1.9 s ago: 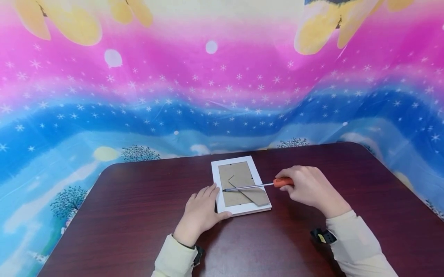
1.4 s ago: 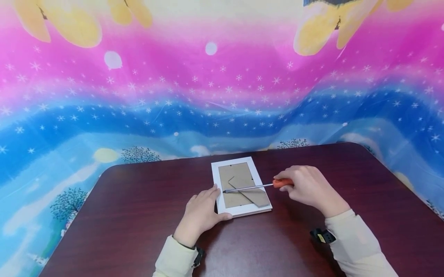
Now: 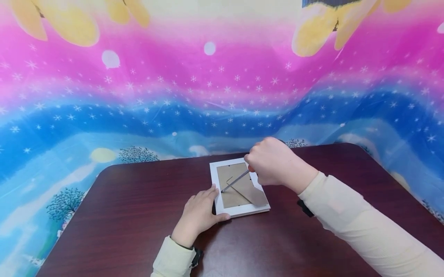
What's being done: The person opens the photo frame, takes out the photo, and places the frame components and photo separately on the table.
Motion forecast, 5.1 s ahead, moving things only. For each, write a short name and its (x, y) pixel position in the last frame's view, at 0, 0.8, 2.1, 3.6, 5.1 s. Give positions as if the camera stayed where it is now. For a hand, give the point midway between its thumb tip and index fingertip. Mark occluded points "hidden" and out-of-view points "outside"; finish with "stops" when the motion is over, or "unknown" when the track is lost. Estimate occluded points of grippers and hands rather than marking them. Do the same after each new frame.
orange-handled screwdriver: (250, 170) (254, 166) (238, 173) (275, 181) (297, 167)
right hand: (263, 169) (265, 164) (242, 176) (282, 180) (304, 168)

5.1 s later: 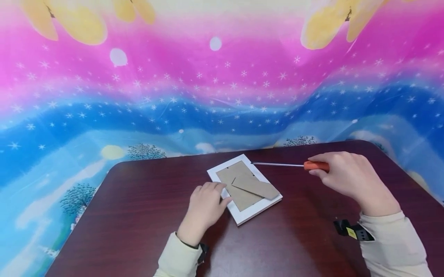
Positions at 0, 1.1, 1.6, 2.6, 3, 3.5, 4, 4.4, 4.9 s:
orange-handled screwdriver: (305, 165) (299, 169) (297, 169) (293, 170) (293, 170) (293, 171) (292, 172) (287, 174) (280, 177)
left hand: (231, 192) (221, 183) (222, 187) (220, 184) (222, 186) (225, 191) (232, 197) (229, 200) (223, 193)
right hand: (313, 166) (306, 170) (304, 170) (300, 171) (300, 171) (300, 171) (299, 171) (294, 174) (287, 177)

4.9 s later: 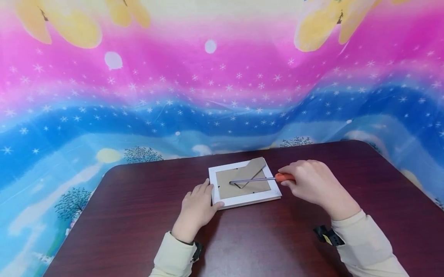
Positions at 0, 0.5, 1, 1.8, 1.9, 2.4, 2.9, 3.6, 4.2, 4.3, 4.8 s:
orange-handled screwdriver: (276, 178) (270, 181) (267, 181) (267, 177) (266, 177) (248, 170) (252, 165) (258, 161) (238, 157) (235, 158) (252, 158)
right hand: (283, 177) (278, 180) (276, 181) (275, 176) (274, 174) (261, 166) (263, 162) (265, 162) (250, 156) (248, 156) (257, 158)

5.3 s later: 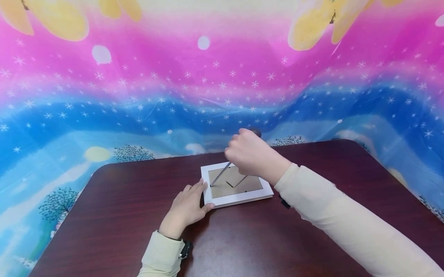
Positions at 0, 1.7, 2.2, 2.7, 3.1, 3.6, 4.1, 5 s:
orange-handled screwdriver: (232, 160) (251, 168) (253, 178) (258, 181) (263, 176) (274, 167) stops
right hand: (242, 158) (261, 166) (261, 179) (263, 181) (269, 174) (281, 166) stops

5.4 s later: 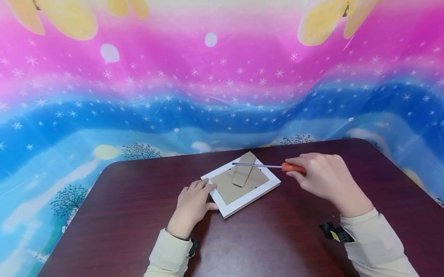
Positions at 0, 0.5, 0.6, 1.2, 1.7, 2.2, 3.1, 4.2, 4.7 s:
orange-handled screwdriver: (283, 167) (282, 167) (282, 167) (282, 167) (283, 167) (282, 167) (282, 168) (279, 171) (274, 177)
left hand: (220, 196) (224, 201) (225, 201) (230, 203) (222, 191) (221, 195) (226, 208) (224, 197) (227, 196)
right hand: (290, 166) (290, 167) (290, 167) (289, 167) (290, 167) (289, 167) (288, 168) (285, 171) (279, 176)

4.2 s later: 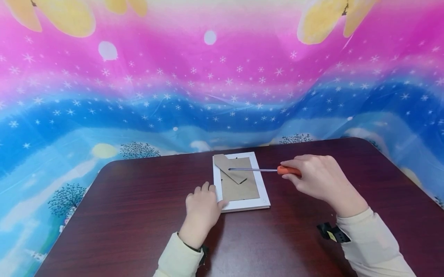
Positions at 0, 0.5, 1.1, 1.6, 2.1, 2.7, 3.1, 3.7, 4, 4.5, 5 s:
orange-handled screwdriver: (278, 170) (273, 176) (270, 178) (271, 176) (271, 176) (271, 177) (270, 174) (258, 166) (248, 166) (239, 169) (246, 170)
right hand: (284, 170) (278, 175) (275, 178) (278, 175) (278, 176) (278, 176) (277, 173) (269, 164) (262, 166) (234, 175) (261, 173)

